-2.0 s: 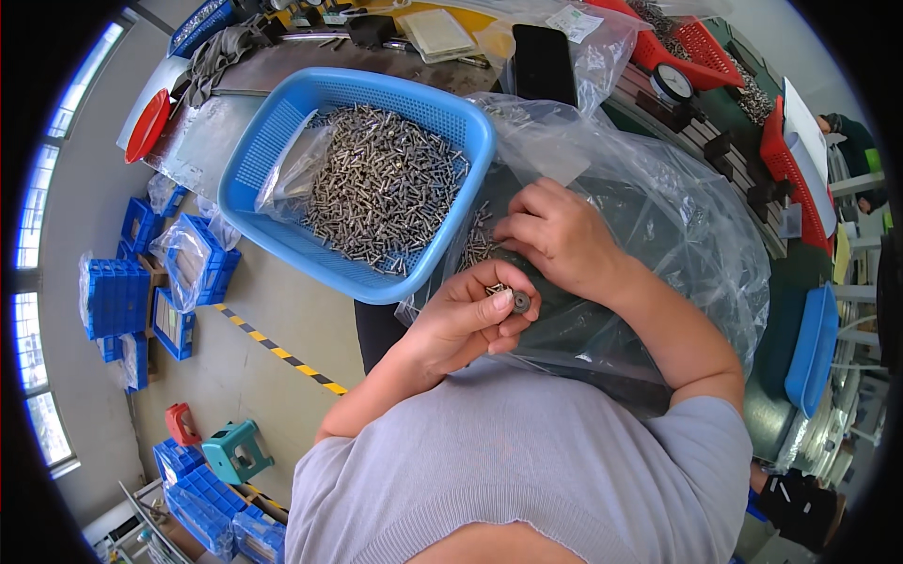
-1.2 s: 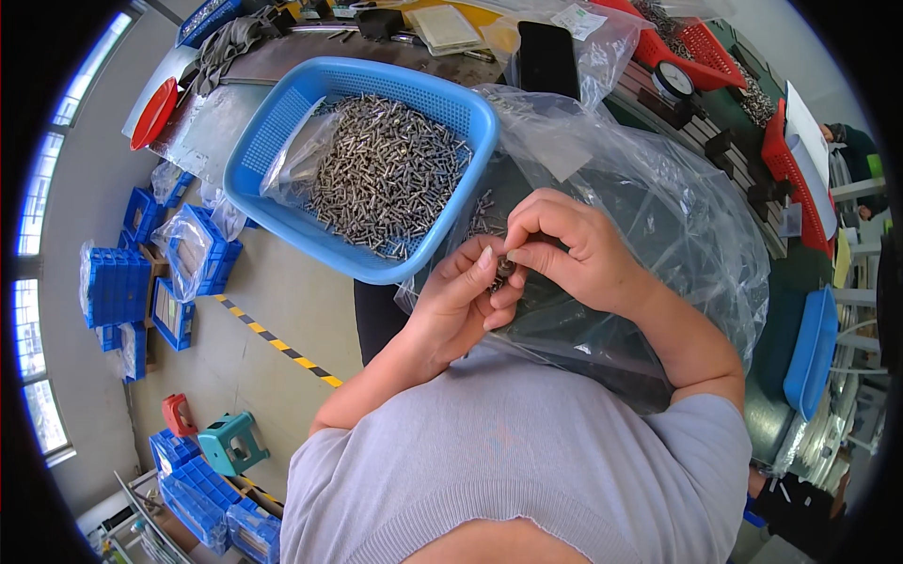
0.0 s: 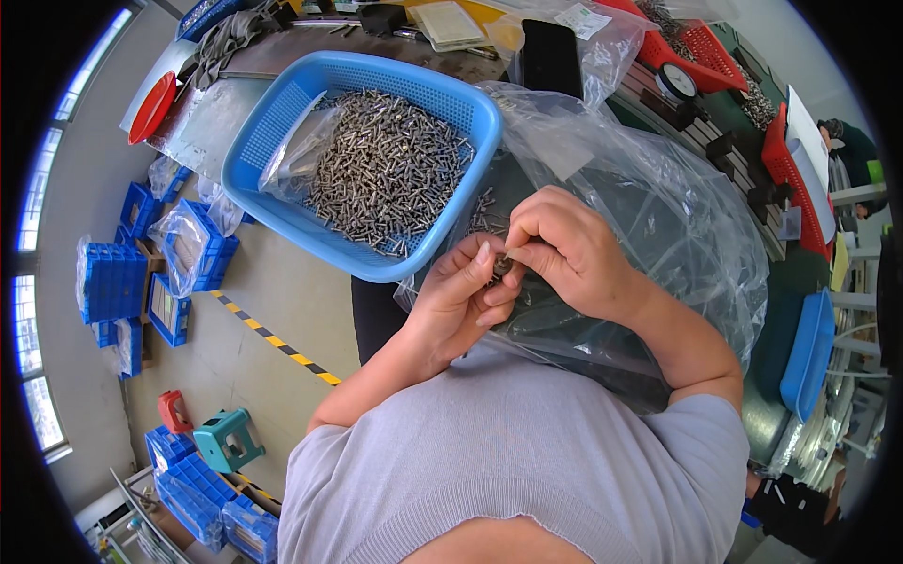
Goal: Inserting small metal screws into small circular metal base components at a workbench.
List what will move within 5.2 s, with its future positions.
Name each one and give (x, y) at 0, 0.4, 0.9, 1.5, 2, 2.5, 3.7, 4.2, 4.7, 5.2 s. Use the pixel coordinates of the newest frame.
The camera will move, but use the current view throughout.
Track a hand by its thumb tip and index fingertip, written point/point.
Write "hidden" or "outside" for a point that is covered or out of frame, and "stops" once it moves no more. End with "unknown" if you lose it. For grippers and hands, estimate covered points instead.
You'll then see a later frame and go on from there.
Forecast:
small round metal base: (502, 265) (502, 268) (502, 271) (508, 273) (519, 295) (506, 275) (500, 268) stops
left hand: (485, 244)/(506, 254) (485, 243)/(506, 255) (486, 244)/(511, 259) (488, 256)/(507, 261) (509, 291)/(514, 285) (486, 259)/(508, 264) (484, 241)/(509, 253) (480, 240)/(505, 249) stops
right hand: (518, 250)/(528, 241) (514, 257)/(522, 249) (515, 264)/(507, 245) (522, 238)/(519, 225) (520, 239)/(514, 227) (543, 223)/(538, 210) (512, 260)/(516, 250) stops

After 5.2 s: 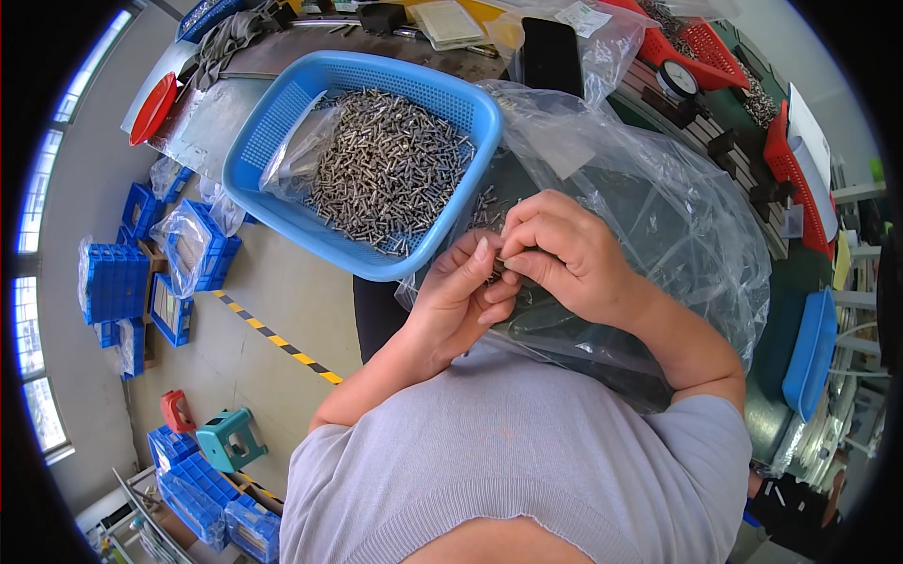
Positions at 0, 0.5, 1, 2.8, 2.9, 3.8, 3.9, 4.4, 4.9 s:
small metal screw: hidden hidden hidden hidden hidden hidden hidden (524, 208) (511, 252)
right hand: (517, 261)/(520, 251) (515, 256)/(525, 250) (515, 264)/(524, 244) (522, 260)/(515, 245) (524, 261)/(515, 244) (544, 213)/(538, 196) (544, 210)/(537, 192) (541, 212)/(544, 201) (524, 252)/(531, 248)

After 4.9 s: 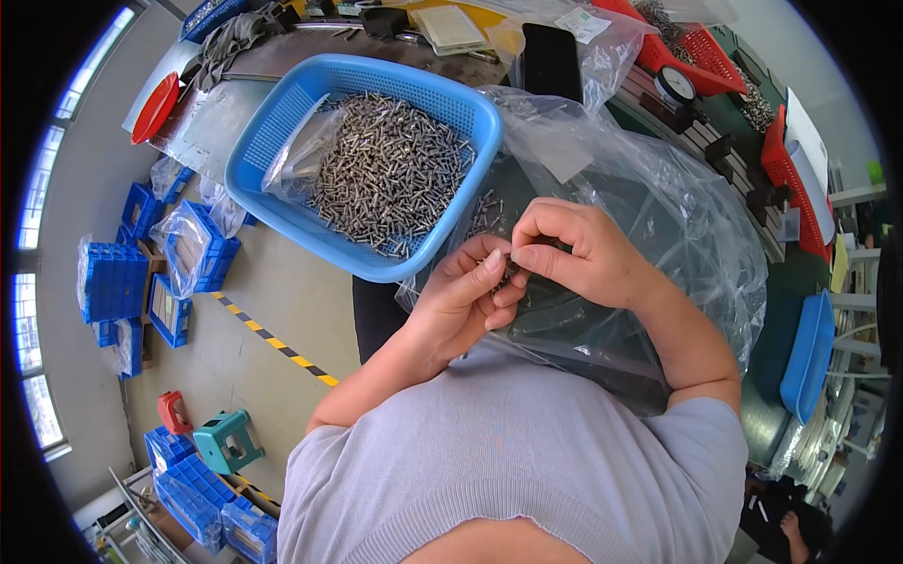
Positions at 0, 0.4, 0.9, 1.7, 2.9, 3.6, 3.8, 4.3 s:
small round metal base: (509, 265) (507, 266) (507, 267) (511, 261) (504, 263) (507, 261) (507, 260) (388, 184)
handful of small metal screws: (502, 281) (500, 284) (498, 279) (493, 269) (499, 282) (497, 277) (497, 276) (392, 207)
left hand: (493, 250)/(511, 256) (494, 251)/(512, 258) (485, 246)/(509, 255) (499, 257)/(514, 247) (489, 247)/(510, 256) (486, 249)/(506, 249) (482, 241)/(513, 247) (358, 168)/(409, 167)
right hand: (522, 255)/(530, 251) (516, 266)/(520, 252) (521, 269)/(528, 250) (531, 224)/(522, 207) (510, 269)/(519, 251) (526, 214)/(526, 207) (523, 213)/(524, 208) (522, 221)/(524, 212)

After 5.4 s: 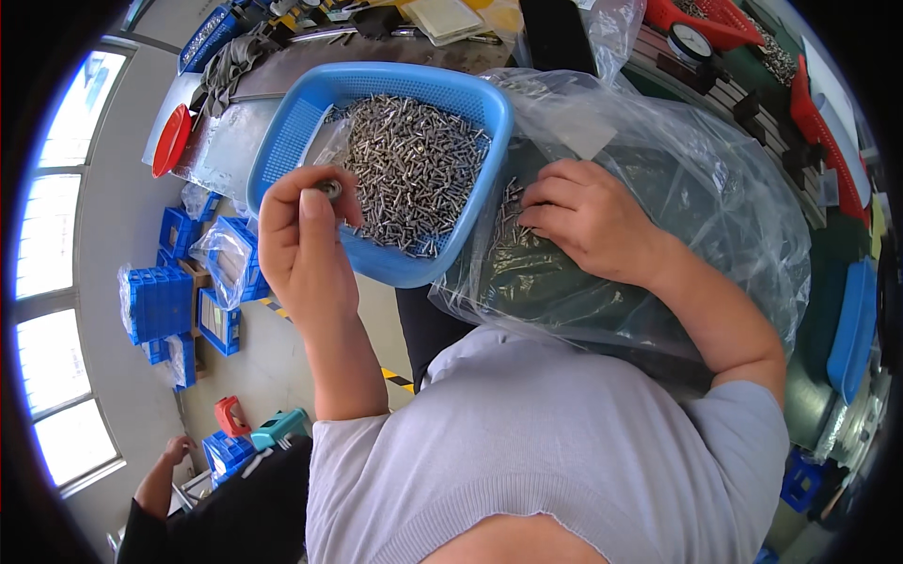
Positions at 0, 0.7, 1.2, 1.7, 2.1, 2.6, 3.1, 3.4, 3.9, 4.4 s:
small round metal base: (329, 188) (536, 278) (499, 274) (516, 259) (526, 261) (524, 252) (507, 250) (499, 252) (520, 258) (522, 261)
small metal screw: hidden hidden hidden (534, 232) (527, 254) (524, 248) hidden hidden hidden hidden
left hand: (307, 193)/(329, 170) (523, 270)/(539, 264) (472, 259)/(506, 257) (493, 244)/(517, 242) (506, 242)/(525, 249) (505, 241)/(530, 248) (483, 241)/(514, 234) (473, 241)/(510, 239) (497, 243)/(520, 243) (505, 249)/(523, 251)
right hand: (549, 233)/(531, 219) (543, 238)/(538, 224) (548, 231)/(540, 218) (548, 229)/(552, 220) (538, 255)/(542, 245) (537, 255)/(540, 237) (552, 217)/(549, 204) (546, 232)/(547, 228) (540, 242)/(548, 238) (534, 260)/(545, 248)

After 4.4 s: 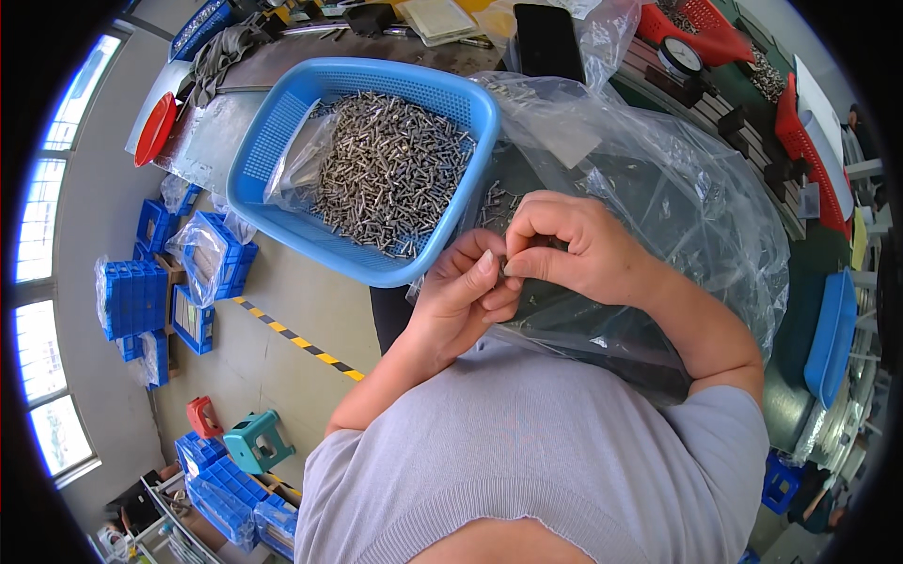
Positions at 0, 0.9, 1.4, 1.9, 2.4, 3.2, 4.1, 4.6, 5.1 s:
small round metal base: (502, 265) (523, 282) (520, 298) (504, 297) (507, 294) (502, 260) (503, 256) (511, 268) (511, 271)
left hand: (486, 252)/(503, 255) (512, 287)/(523, 273) (508, 300)/(519, 287) (489, 303)/(503, 287) (490, 297)/(502, 281) (480, 245)/(506, 249) (485, 247)/(509, 252) (490, 260)/(515, 258) (498, 266)/(516, 263)
right hand: (514, 265)/(525, 252) (522, 229)/(504, 215) (525, 242)/(516, 226) (520, 246)/(525, 241) (523, 248)/(530, 243) (519, 250)/(512, 246) (522, 253)/(519, 238) (528, 221)/(517, 209) (526, 227)/(528, 220)

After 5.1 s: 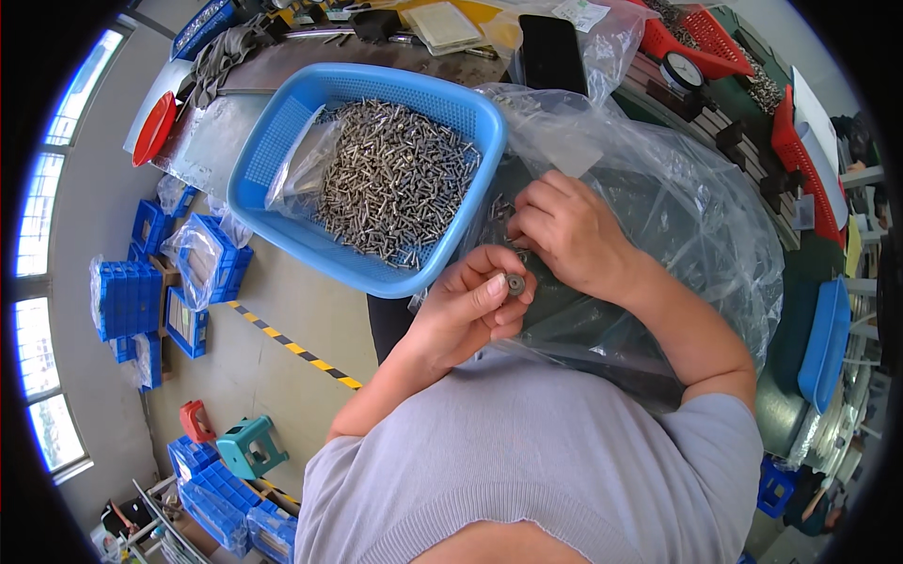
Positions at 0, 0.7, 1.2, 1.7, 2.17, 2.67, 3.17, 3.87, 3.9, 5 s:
small round metal base: (514, 283) (509, 270) (514, 274) (512, 272) (510, 269) (512, 265) (508, 266) (508, 275) (508, 275) (506, 262)
left hand: (501, 278)/(518, 275) (493, 261)/(508, 260) (499, 261)/(511, 262) (495, 257)/(510, 267) (493, 253)/(519, 259) (500, 261)/(519, 251) (494, 260)/(511, 250) (493, 257)/(514, 261) (493, 257)/(514, 262) (491, 257)/(512, 253)
right hand: (528, 239)/(529, 232) (528, 254)/(531, 255) (525, 264)/(531, 266) (524, 265)/(518, 252) (527, 264)/(529, 251) (564, 231)/(559, 220) (550, 237)/(551, 225) (520, 265)/(531, 255) (520, 265)/(531, 255) (546, 215)/(547, 208)

